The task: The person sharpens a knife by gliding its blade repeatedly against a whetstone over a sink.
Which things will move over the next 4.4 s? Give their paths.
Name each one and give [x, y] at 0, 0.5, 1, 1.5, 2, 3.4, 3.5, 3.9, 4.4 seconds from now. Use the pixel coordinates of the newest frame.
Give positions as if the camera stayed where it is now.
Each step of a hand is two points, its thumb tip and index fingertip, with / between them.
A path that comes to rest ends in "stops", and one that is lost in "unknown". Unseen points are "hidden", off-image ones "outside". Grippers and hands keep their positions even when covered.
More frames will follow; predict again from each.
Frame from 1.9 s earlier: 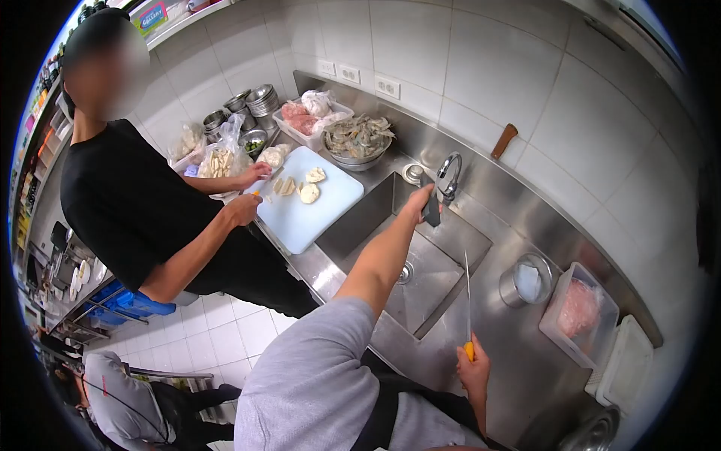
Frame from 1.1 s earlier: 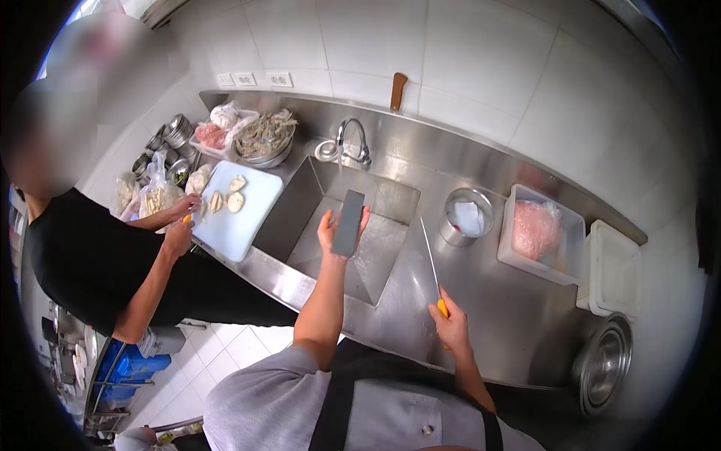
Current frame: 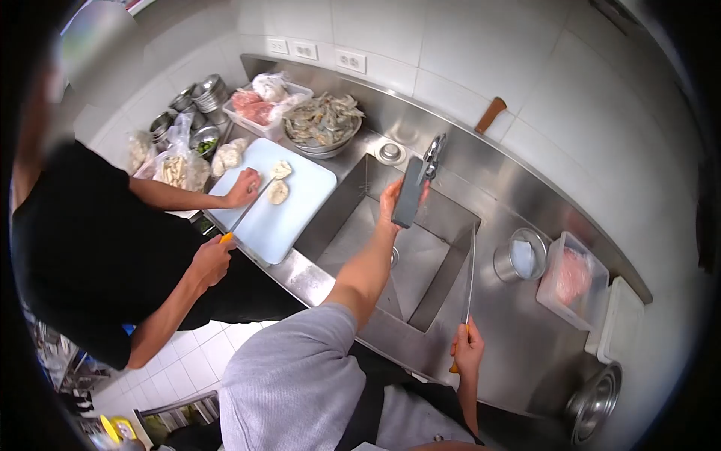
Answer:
gray rectangular whetstone: [409, 192] [410, 228] [413, 250] [423, 270] [442, 284] [463, 292] [453, 295] [457, 286] [449, 281]
long chef's knife with yellow handle: [469, 299] [447, 290] [445, 308] [465, 304] [428, 295] [462, 295] [478, 278] [448, 295] [475, 295]
left hand: [400, 180]/[416, 173] [390, 201]/[416, 200] [390, 223]/[427, 222] [401, 237]/[442, 246] [430, 249]/[464, 264] [462, 258]/[487, 275] [449, 262]/[470, 274] [452, 253]/[479, 267] [441, 250]/[472, 264]
right hand: [459, 327]/[465, 312] [449, 331]/[462, 310] [457, 333]/[463, 314] [472, 330]/[475, 313] [451, 316]/[454, 298] [466, 318]/[468, 300] [479, 304]/[486, 287] [458, 322]/[461, 304] [484, 320]/[489, 306]

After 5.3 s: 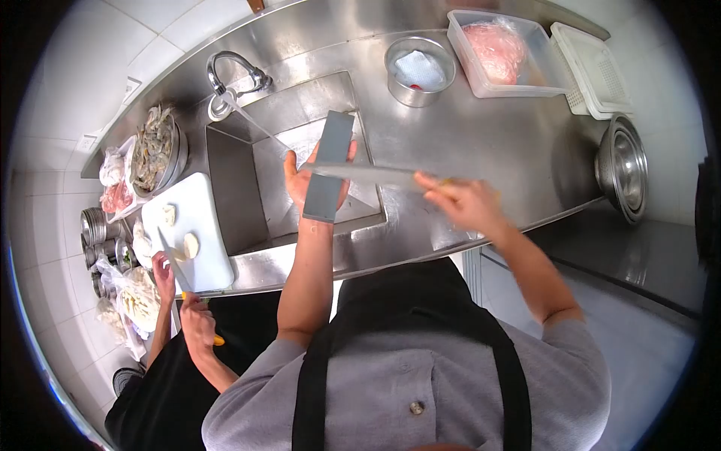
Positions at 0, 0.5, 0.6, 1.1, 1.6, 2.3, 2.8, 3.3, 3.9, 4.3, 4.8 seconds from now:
gray rectangular whetstone: [328, 165] [330, 166] [333, 167] [345, 169] [361, 165] [363, 169] [360, 172] [356, 168] [336, 163] [331, 168] [328, 166]
long chef's knife with yellow handle: [400, 179] [409, 174] [425, 150] [399, 143] [348, 184] [356, 139] [384, 151] [350, 189] [383, 182] [423, 145] [420, 149]
left hand: [294, 150]/[336, 127] [292, 150]/[335, 128] [296, 151]/[338, 130] [308, 149]/[355, 132] [325, 144]/[373, 133] [323, 145]/[365, 132] [320, 147]/[364, 133] [313, 148]/[360, 133] [293, 151]/[337, 127] [289, 157]/[333, 130] [287, 154]/[329, 128]
right hand: [434, 188]/[426, 168] [438, 183]/[431, 164] [440, 180]/[434, 161] [418, 171]/[408, 157] [384, 189]/[372, 169] [381, 163]/[372, 142] [394, 170]/[384, 149] [388, 203]/[375, 182] [412, 199]/[398, 180] [445, 166]/[440, 150] [444, 167]/[438, 149]

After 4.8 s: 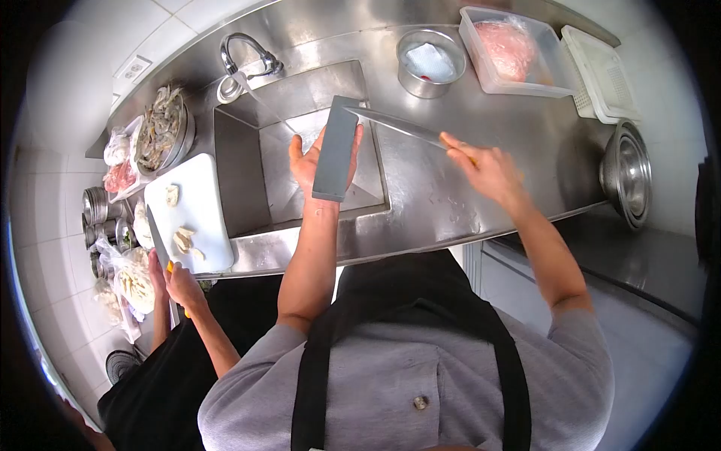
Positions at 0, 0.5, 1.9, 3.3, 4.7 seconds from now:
gray rectangular whetstone: [336, 149] [341, 154] [406, 173] [373, 160] [326, 153]
long chef's knife with yellow handle: [428, 136] [418, 133] [402, 150] [363, 119] [369, 164]
left hand: [296, 135]/[339, 111] [301, 137]/[344, 116] [366, 148]/[410, 149] [345, 125]/[365, 111] [292, 137]/[332, 114]
right hand: [451, 155]/[446, 138] [431, 157]/[423, 137] [424, 167]/[417, 158] [398, 141]/[381, 116] [401, 179]/[385, 156]

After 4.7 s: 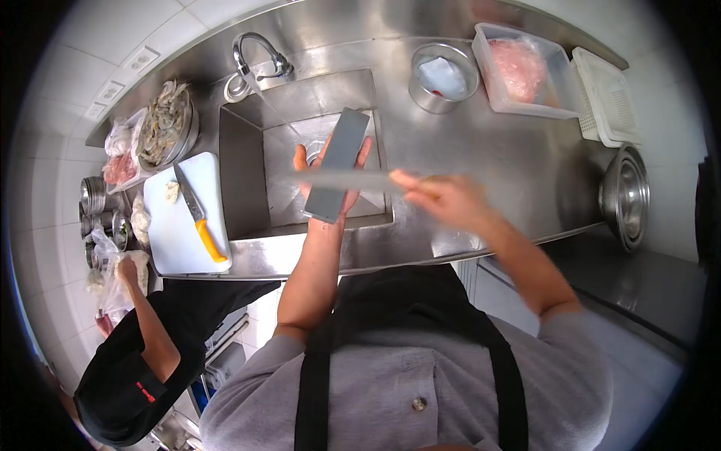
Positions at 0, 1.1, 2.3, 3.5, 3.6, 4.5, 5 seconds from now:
gray rectangular whetstone: [336, 165] [340, 155] [382, 170] [363, 167] [364, 165] [345, 156] [352, 139]
long chef's knife with yellow handle: [380, 180] [422, 162] [410, 147] [418, 149] [392, 156] [415, 188] [429, 198]
left hand: [302, 146]/[344, 125] [303, 134]/[349, 113] [348, 139]/[394, 129] [327, 140]/[376, 127] [325, 140]/[376, 126] [307, 139]/[352, 119] [308, 119]/[363, 97]
right hand: [410, 197]/[396, 173] [440, 188]/[431, 161] [418, 167]/[411, 144] [428, 169]/[419, 148] [423, 174]/[418, 154] [448, 205]/[443, 180] [454, 218]/[459, 240]

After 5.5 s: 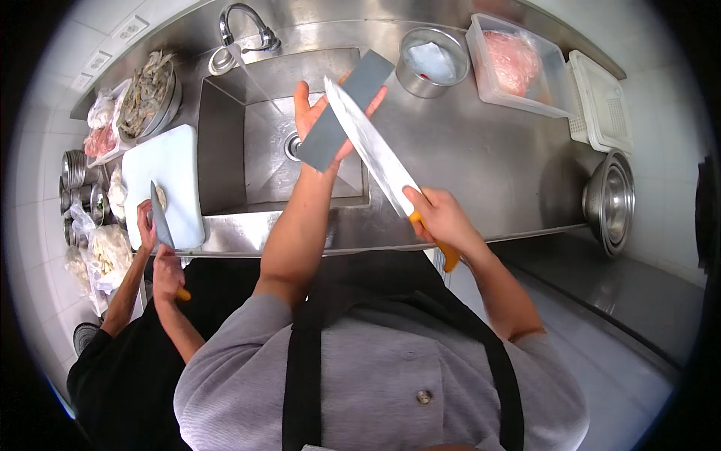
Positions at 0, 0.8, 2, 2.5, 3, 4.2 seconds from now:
long chef's knife with yellow handle: [391, 175] [372, 138] [363, 153] [393, 149] [409, 166] [359, 171]
left hand: [300, 85]/[358, 67] [307, 90]/[362, 73] [293, 93]/[349, 70] [299, 84]/[359, 68] [294, 88]/[351, 70] [286, 92]/[333, 65]
right hand: [405, 188]/[413, 217] [380, 144]/[385, 175] [378, 149]/[383, 174] [412, 159]/[418, 189] [423, 181]/[433, 210] [375, 177]/[379, 203]

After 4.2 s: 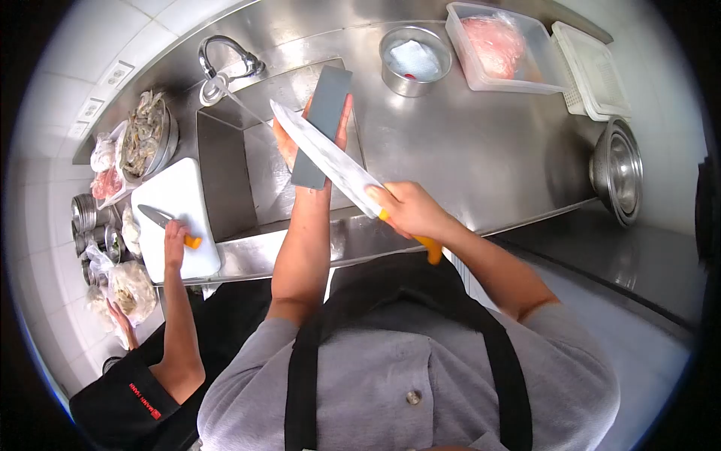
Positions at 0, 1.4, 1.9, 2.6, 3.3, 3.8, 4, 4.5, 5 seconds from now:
gray rectangular whetstone: [322, 125] [331, 135] [311, 134] [300, 126] [308, 125] [308, 137] [302, 133] [318, 138] [322, 143]
long chef's knife with yellow handle: [355, 183] [349, 128] [372, 143] [373, 203] [377, 164] [378, 150] [358, 184] [326, 161] [337, 121]
left hand: [272, 117]/[312, 83] [284, 115]/[319, 87] [270, 119]/[312, 92] [257, 117]/[301, 85] [264, 113]/[313, 86] [265, 127]/[304, 95] [256, 125]/[297, 93] [266, 124]/[306, 92] [278, 123]/[324, 95]
right hand: [370, 187]/[379, 210] [353, 129]/[363, 157] [376, 153]/[388, 178] [390, 207]/[408, 219] [395, 172]/[409, 197] [388, 173]/[401, 192] [371, 179]/[386, 196] [342, 159]/[357, 182] [336, 128]/[350, 155]

